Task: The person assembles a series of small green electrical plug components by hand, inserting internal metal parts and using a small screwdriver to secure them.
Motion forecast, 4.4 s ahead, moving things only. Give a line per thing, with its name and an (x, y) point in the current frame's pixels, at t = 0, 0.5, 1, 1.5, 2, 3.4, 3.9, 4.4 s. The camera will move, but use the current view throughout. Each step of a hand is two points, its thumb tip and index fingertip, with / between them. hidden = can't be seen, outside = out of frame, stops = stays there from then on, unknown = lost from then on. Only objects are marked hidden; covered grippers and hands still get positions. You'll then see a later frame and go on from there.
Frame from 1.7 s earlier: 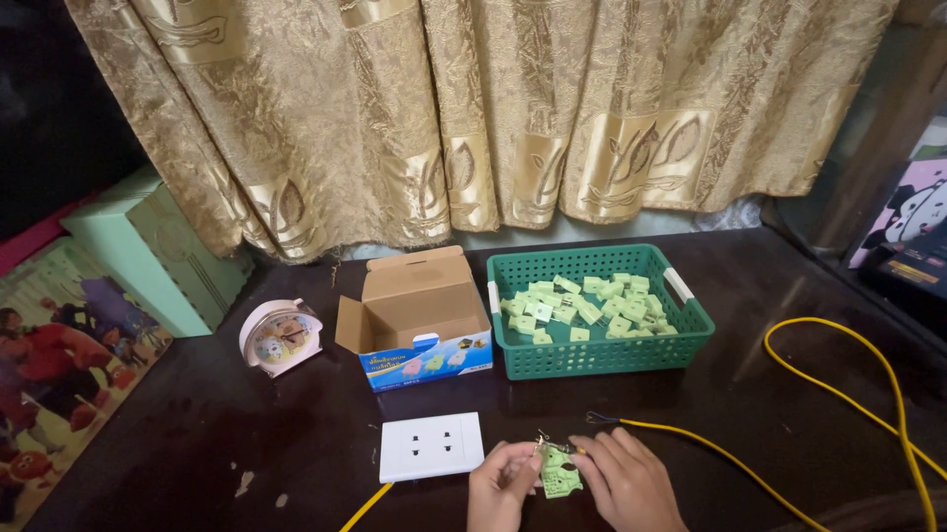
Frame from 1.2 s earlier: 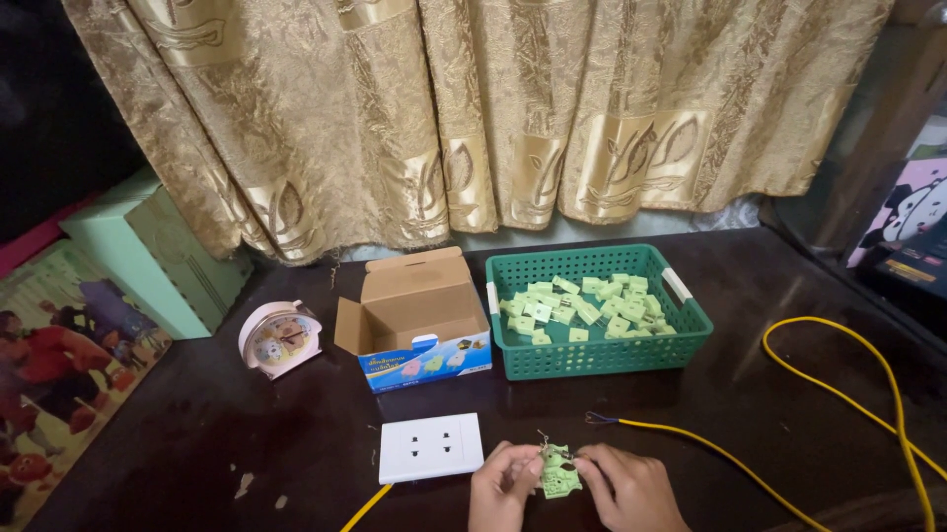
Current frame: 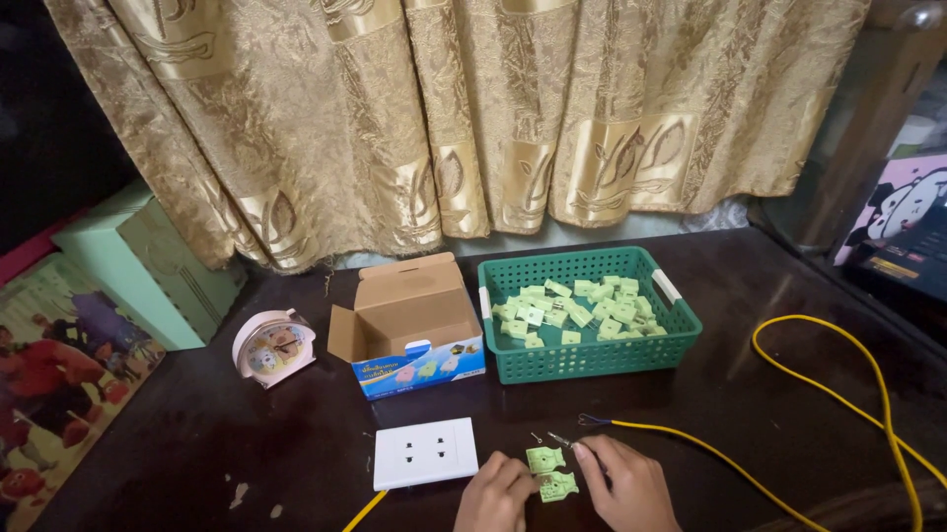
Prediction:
metal plug prong: hidden hidden (516, 471) (523, 435) (526, 438) (530, 445) stops
left hand: (531, 481)/(546, 477) (508, 482)/(524, 456) (502, 477)/(494, 465) (517, 443)/(521, 444) (520, 448)/(523, 447) (526, 456)/(528, 451) stops
right hand: (581, 451)/(580, 452) (580, 449)/(580, 449) (572, 455)/(573, 438) (562, 467)/(575, 450) (560, 468)/(571, 452) (557, 463)/(569, 453) (552, 468)/(562, 433) (562, 471)/(576, 462)

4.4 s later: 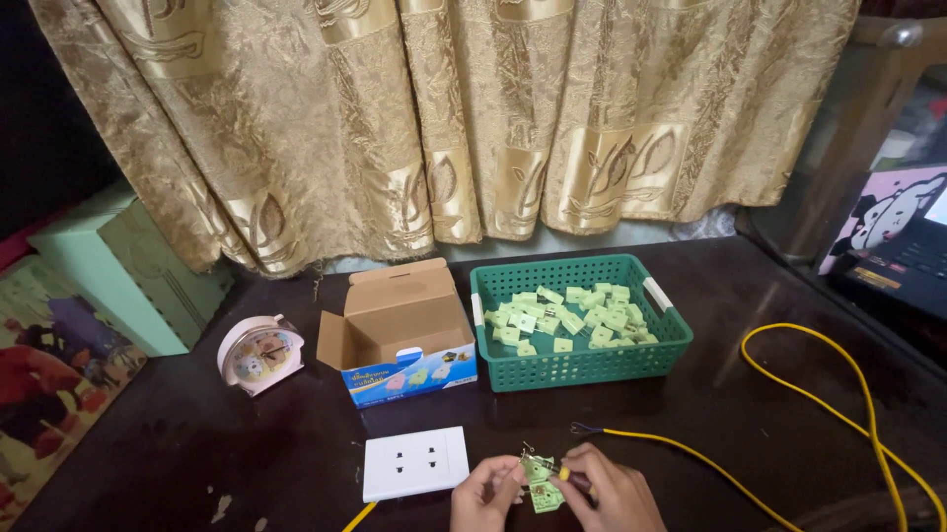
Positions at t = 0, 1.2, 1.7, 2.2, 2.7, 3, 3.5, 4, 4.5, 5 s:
right hand: (553, 481)/(568, 471) (557, 475)/(575, 463) (563, 463)/(564, 442) (557, 473)/(575, 464) (559, 463)/(561, 438) (556, 472)/(560, 423) (555, 472)/(565, 456) (550, 478)/(558, 429) (554, 473)/(565, 458) (561, 467)/(568, 465)

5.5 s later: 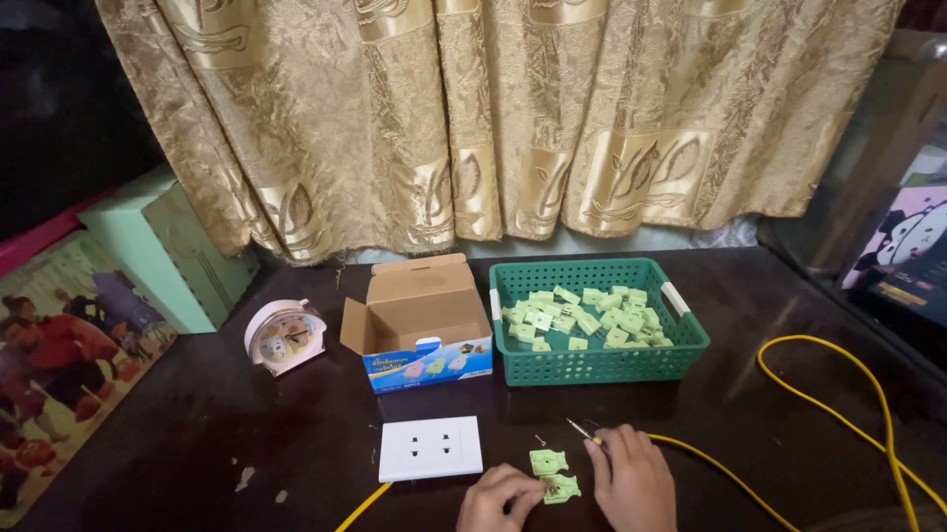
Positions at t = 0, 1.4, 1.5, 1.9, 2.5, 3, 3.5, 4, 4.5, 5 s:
small screwdriver with yellow and brown handle: (596, 440) (607, 466) stops
green plug cover half: (547, 461) (565, 479) (562, 477) (543, 482) (543, 491) (540, 477) (582, 454) (578, 455) (583, 449) (558, 467)
green plug base half: (559, 489) (543, 486) (542, 485) (539, 493) (537, 498) (539, 484) (578, 458) (575, 459) (580, 453) (558, 472)
left hand: (539, 491)/(545, 492) (538, 503)/(534, 478) (537, 505)/(533, 469) (509, 469)/(516, 444) (510, 469)/(515, 448) (518, 472)/(523, 456) (565, 464)/(546, 443) (553, 455)/(544, 455) (558, 457)/(550, 470) (561, 464)/(545, 463)
right hand: (590, 444)/(597, 439) (557, 495)/(560, 484) (556, 488)/(558, 480) (545, 497)/(533, 476) (544, 510)/(543, 495) (548, 489)/(534, 461) (585, 464)/(577, 429) (582, 463)/(574, 431) (588, 456)/(584, 425) (569, 467)/(558, 441)

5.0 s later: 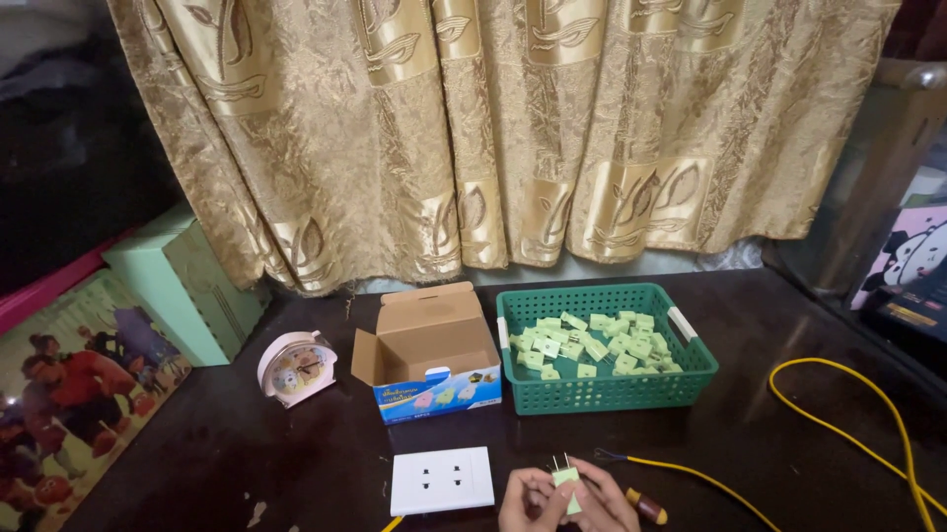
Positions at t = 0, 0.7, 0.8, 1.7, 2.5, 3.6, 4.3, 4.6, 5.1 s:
small screwdriver with yellow and brown handle: (627, 495) (627, 495) (627, 495) (627, 495) (627, 495) (578, 495) stops
green plug cover half: (567, 486) (569, 471) (564, 466) (534, 471) (544, 477) (541, 474) stops
green plug base half: (567, 491) (567, 476) (561, 469) (534, 476) (542, 480) (537, 478) (541, 476) stops
left hand: (570, 483)/(554, 483) (581, 490)/(573, 469) (572, 488)/(564, 470) (532, 477)/(537, 469) (538, 482)/(554, 474) (535, 485)/(539, 480) (540, 484)/(545, 478) stops
right hand: (577, 486)/(566, 460) (581, 483)/(577, 467) (581, 485)/(572, 465) (559, 465)/(558, 471) (553, 477)/(551, 479) (564, 505)/(588, 498) (563, 524)/(586, 490) (570, 484)/(586, 494) (577, 511)/(590, 488)

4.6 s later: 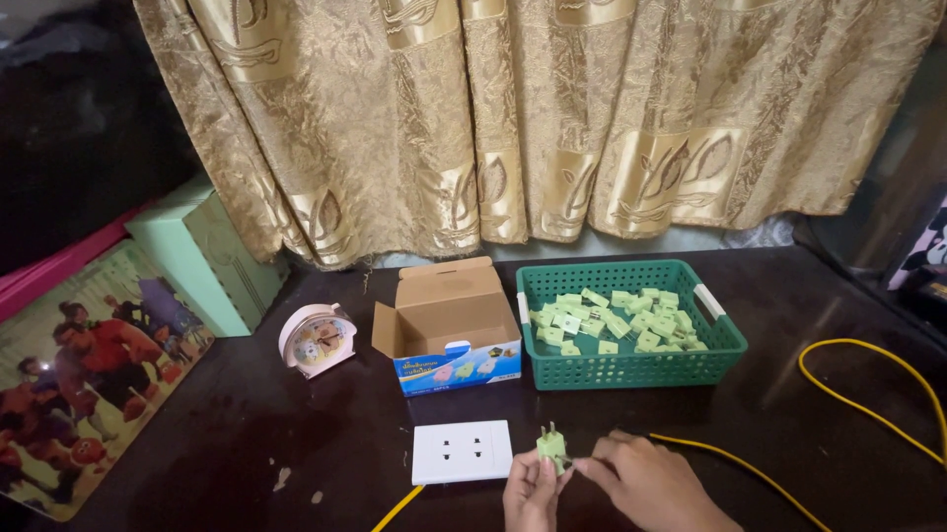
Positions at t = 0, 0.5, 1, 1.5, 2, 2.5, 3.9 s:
right hand: (581, 462)/(597, 473) (588, 489)/(601, 467) (574, 456)/(582, 457) (584, 454)/(613, 471) (577, 477)/(610, 469) (582, 489)/(605, 461) (582, 491)/(608, 463)

